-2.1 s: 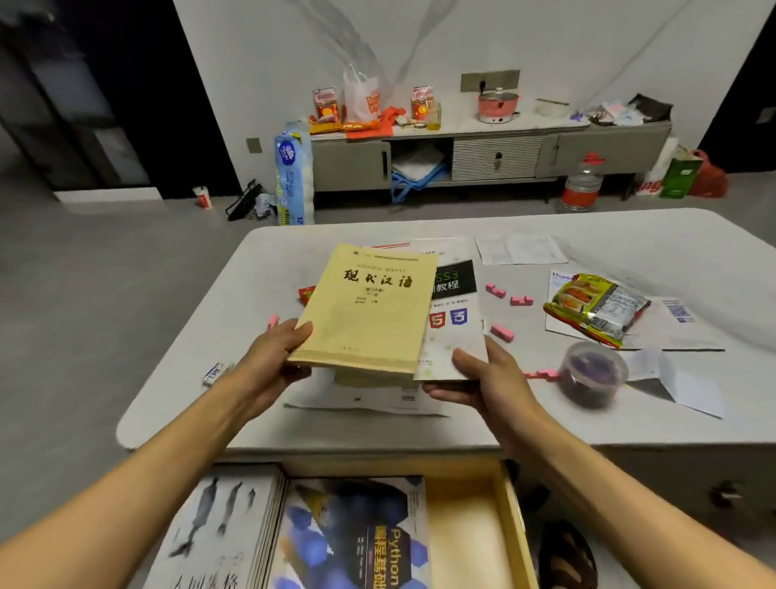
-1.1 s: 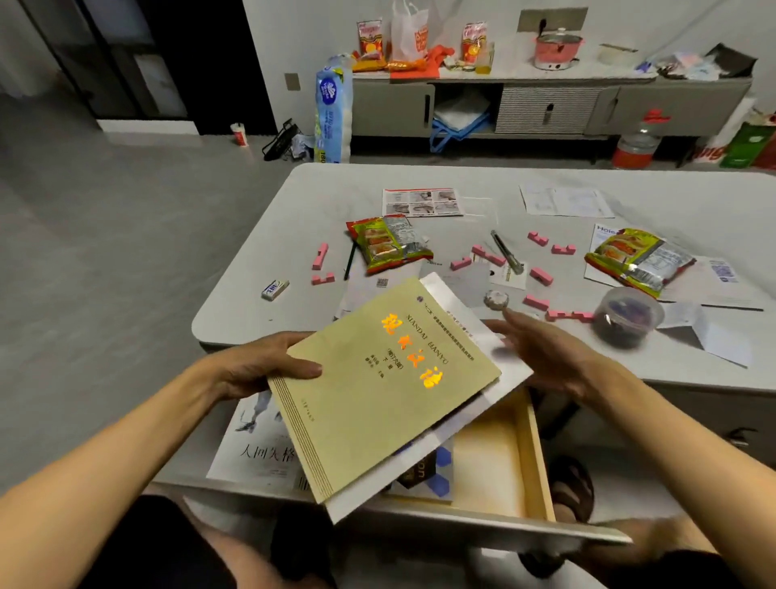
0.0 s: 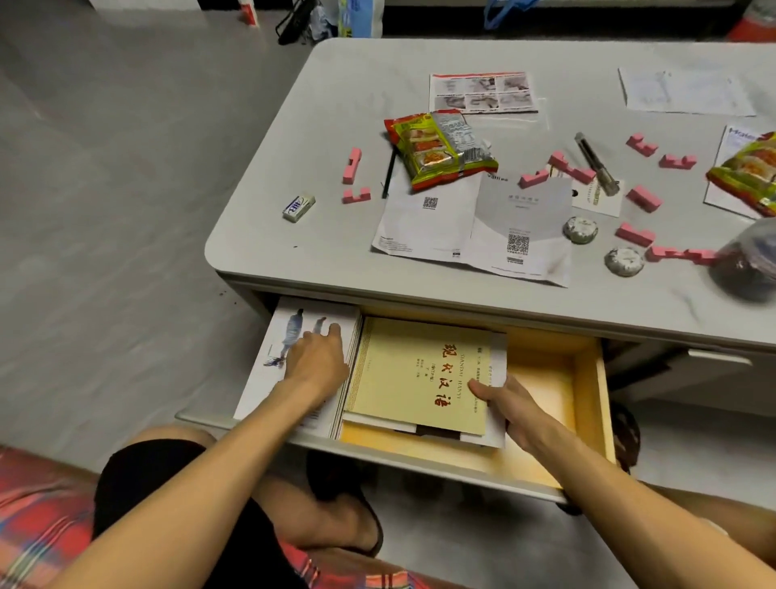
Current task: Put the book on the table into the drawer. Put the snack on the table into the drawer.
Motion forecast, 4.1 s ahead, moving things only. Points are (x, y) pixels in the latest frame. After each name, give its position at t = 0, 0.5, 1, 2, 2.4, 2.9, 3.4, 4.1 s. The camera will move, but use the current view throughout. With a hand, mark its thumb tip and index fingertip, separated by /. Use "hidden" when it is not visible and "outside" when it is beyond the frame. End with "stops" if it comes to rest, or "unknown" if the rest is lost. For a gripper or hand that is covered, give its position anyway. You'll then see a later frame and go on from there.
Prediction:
stack of books with yellow cover: (424, 378) (424, 380) (424, 377) (469, 364) stops
green and silver snack bag: (439, 148) (439, 148) (439, 148) (439, 148) (439, 148) (455, 134) (544, 122) (592, 138)
green and silver snack bag: (748, 174) (748, 174) (748, 174) (748, 174) (748, 174) (748, 174) (748, 174) outside
left hand: (339, 364)/(330, 331) (346, 371)/(335, 343) (349, 374)/(334, 341) (457, 248)/(448, 238) (458, 184)/(432, 168) (460, 139)/(435, 141) (546, 129)/(535, 128) (577, 152)/(577, 147)
right hand: (467, 387)/(471, 378) (447, 391)/(492, 363) (436, 431)/(466, 360) (572, 282)/(564, 265) (589, 219)/(586, 203) (485, 208)/(488, 183) (697, 149)/(738, 144) outside

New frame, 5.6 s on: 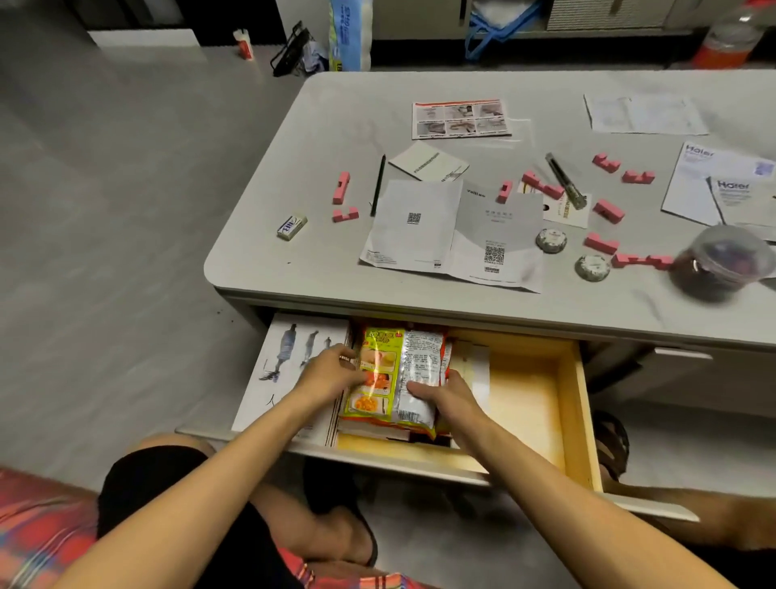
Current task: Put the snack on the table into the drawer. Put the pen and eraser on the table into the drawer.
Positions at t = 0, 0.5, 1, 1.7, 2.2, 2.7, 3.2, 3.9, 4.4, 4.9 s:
green and silver snack bag: (395, 378) (385, 371) (396, 359) stops
green pencil: (377, 186) (377, 186) (377, 186) (387, 166) (337, 187) (313, 205) (365, 180) (472, 360) (473, 365) (468, 357)
white eraser in sleeve: (291, 226) (291, 226) (291, 226) (291, 226) (291, 226) (332, 224) (381, 221) (463, 394) (475, 401) (476, 385)
slim metal utility knife: (565, 180) (565, 180) (565, 180) (567, 163) (534, 205) (530, 221) (561, 241) (541, 383) (511, 374) (513, 380)
round white wrapped cake: (593, 267) (593, 267) (593, 267) (593, 267) hidden hidden hidden (568, 408) hidden hidden
left hand: (366, 375)/(355, 358) (367, 367)/(352, 340) (394, 206)/(389, 197) (375, 188)/(365, 171) (328, 214)/(323, 209) (299, 221)/(291, 217) (380, 221)/(388, 229) (469, 397)/(471, 400) (489, 397)/(476, 400) (487, 387)/(475, 391)
right hand: (404, 388)/(418, 373) (398, 389)/(411, 373) (545, 226)/(534, 219) (558, 196)/(560, 194) (550, 229)/(560, 220) (546, 238)/(554, 226) (572, 263)/(588, 256) (570, 419)/(564, 407) (545, 378)/(533, 362) (548, 391)/(536, 377)

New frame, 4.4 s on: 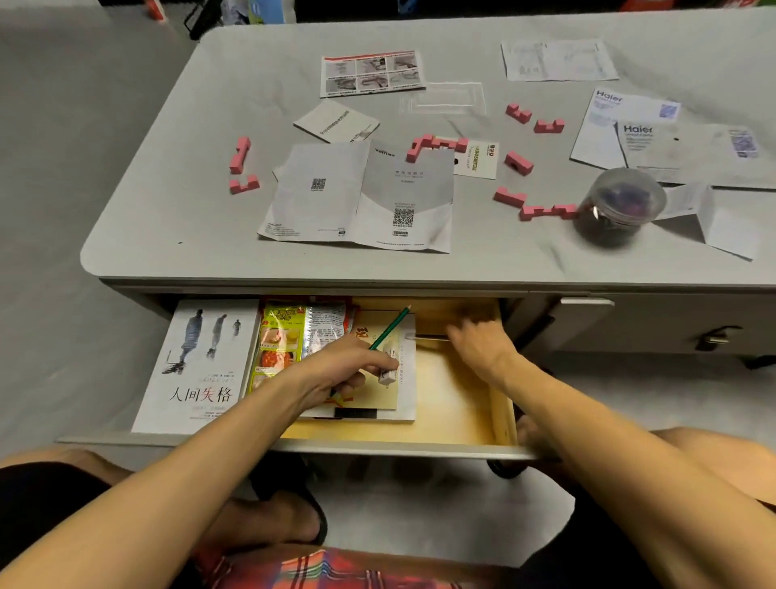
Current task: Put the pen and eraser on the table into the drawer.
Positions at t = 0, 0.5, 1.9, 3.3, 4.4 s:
green pencil: (384, 334) (378, 327) (371, 322) (391, 357) (422, 365)
white eraser in sleeve: (388, 370) (388, 354) (381, 351) hidden (367, 346)
slim metal utility knife: (434, 339) (435, 345) (420, 366) stops
left hand: (397, 365)/(388, 369) (395, 355)/(385, 360) (387, 350)/(374, 355) (347, 348)/(350, 349) (357, 350)/(364, 351)
right hand: (465, 339)/(455, 325) (468, 352)/(458, 339) (428, 362)/(426, 355) (408, 359)/(391, 365) (429, 364)/(421, 352)

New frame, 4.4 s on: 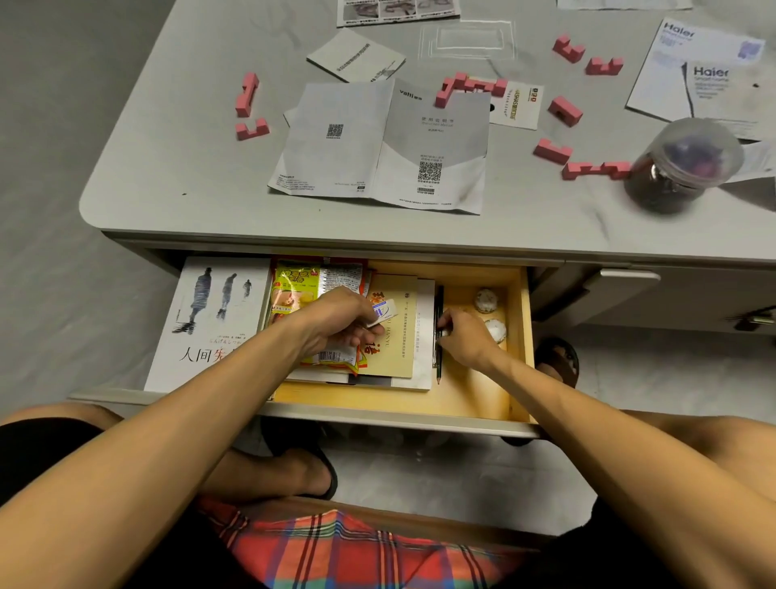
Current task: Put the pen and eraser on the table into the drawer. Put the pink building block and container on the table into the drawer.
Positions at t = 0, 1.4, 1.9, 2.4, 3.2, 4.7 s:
white eraser in sleeve: (382, 312) (453, 304) stops
round clear plastic container: (681, 165) (681, 165) (681, 165) (681, 165) (675, 182) (634, 132)
bunch of pink blocks: (582, 165) (582, 165) (582, 165) (582, 165) (613, 167) (633, 64)
left hand: (373, 318)/(381, 318) (393, 280)/(399, 295) (379, 198)/(360, 150) (375, 196)/(371, 166) (598, 169)/(585, 147) (621, 78)/(610, 64)
right hand: (447, 334)/(439, 321) (479, 301)/(479, 301) (464, 187)/(477, 172) (535, 155)/(558, 124) (653, 178)/(698, 128) (617, 145)/(655, 85)

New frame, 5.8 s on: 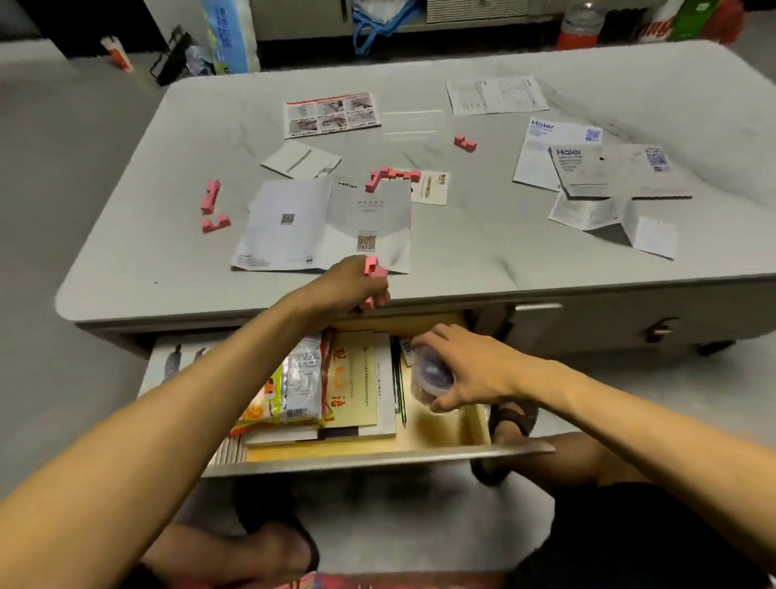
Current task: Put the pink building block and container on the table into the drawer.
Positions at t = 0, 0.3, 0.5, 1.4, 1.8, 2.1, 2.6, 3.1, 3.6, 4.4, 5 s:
round clear plastic container: (433, 373) (423, 418) (427, 417) (436, 388) stops
notched pink block: (216, 223) (216, 223) (216, 223) (216, 223) (221, 204) (220, 183) hidden hidden hidden hidden hidden
bunch of pink blocks: (375, 279) (331, 330) (329, 319) (260, 199) (219, 201) (218, 183) (301, 237) (348, 374) (383, 412) (440, 441) (438, 429)
small cluster of pink blocks: (393, 176) (393, 176) (393, 176) (378, 177) (379, 176) (388, 142) (415, 142) (425, 434) (434, 444) (450, 442) (450, 442)
left hand: (381, 288)/(386, 293) (345, 325)/(348, 325) (343, 315)/(344, 315) (269, 212)/(265, 203) (218, 215)/(214, 190) (216, 195)/(216, 180) (301, 250)/(303, 238) (357, 381)/(361, 364) (392, 420)/(393, 407) (440, 450)/(447, 438) (413, 434)/(445, 421)
right hand: (431, 409)/(412, 346) (430, 441)/(401, 392) (436, 439)/(405, 392) (397, 185)/(374, 165) (383, 173)/(379, 168) (391, 147)/(389, 138) (414, 154)/(416, 144) (436, 438)/(431, 429) (441, 441)/(446, 439) (438, 343)/(423, 340) (436, 343)/(423, 345)

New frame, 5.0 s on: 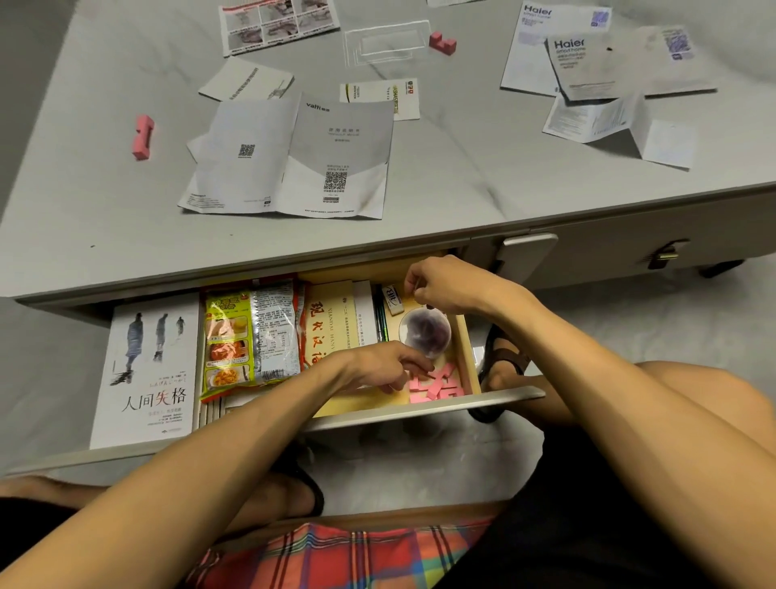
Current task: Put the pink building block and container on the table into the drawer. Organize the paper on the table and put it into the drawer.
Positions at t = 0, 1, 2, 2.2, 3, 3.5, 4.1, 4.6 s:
long pink block: (142, 137) (141, 151) (321, 290) (360, 319) hidden hidden hidden hidden
notched pink block: (443, 44) (433, 40) (330, 294) (358, 279) hidden hidden hidden hidden
white Vatti booklet with QR codes: (289, 157) (289, 157) (289, 157) (289, 157) (289, 157) (289, 157) (322, 96) (148, 174)
left hand: (398, 386)/(432, 370) (187, 107)/(171, 96) (326, 298)/(308, 269) (356, 306)/(349, 289) (312, 261)/(321, 263) (305, 180)/(252, 153) (282, 109)/(244, 90) (119, 187)/(125, 187)
right hand: (416, 289)/(403, 292) (401, 55)/(421, 55) (312, 261)/(288, 265) (347, 281)/(335, 297) (405, 347)/(407, 350) (348, 177)/(368, 155) (338, 141)/(327, 132) (313, 184)/(315, 181)

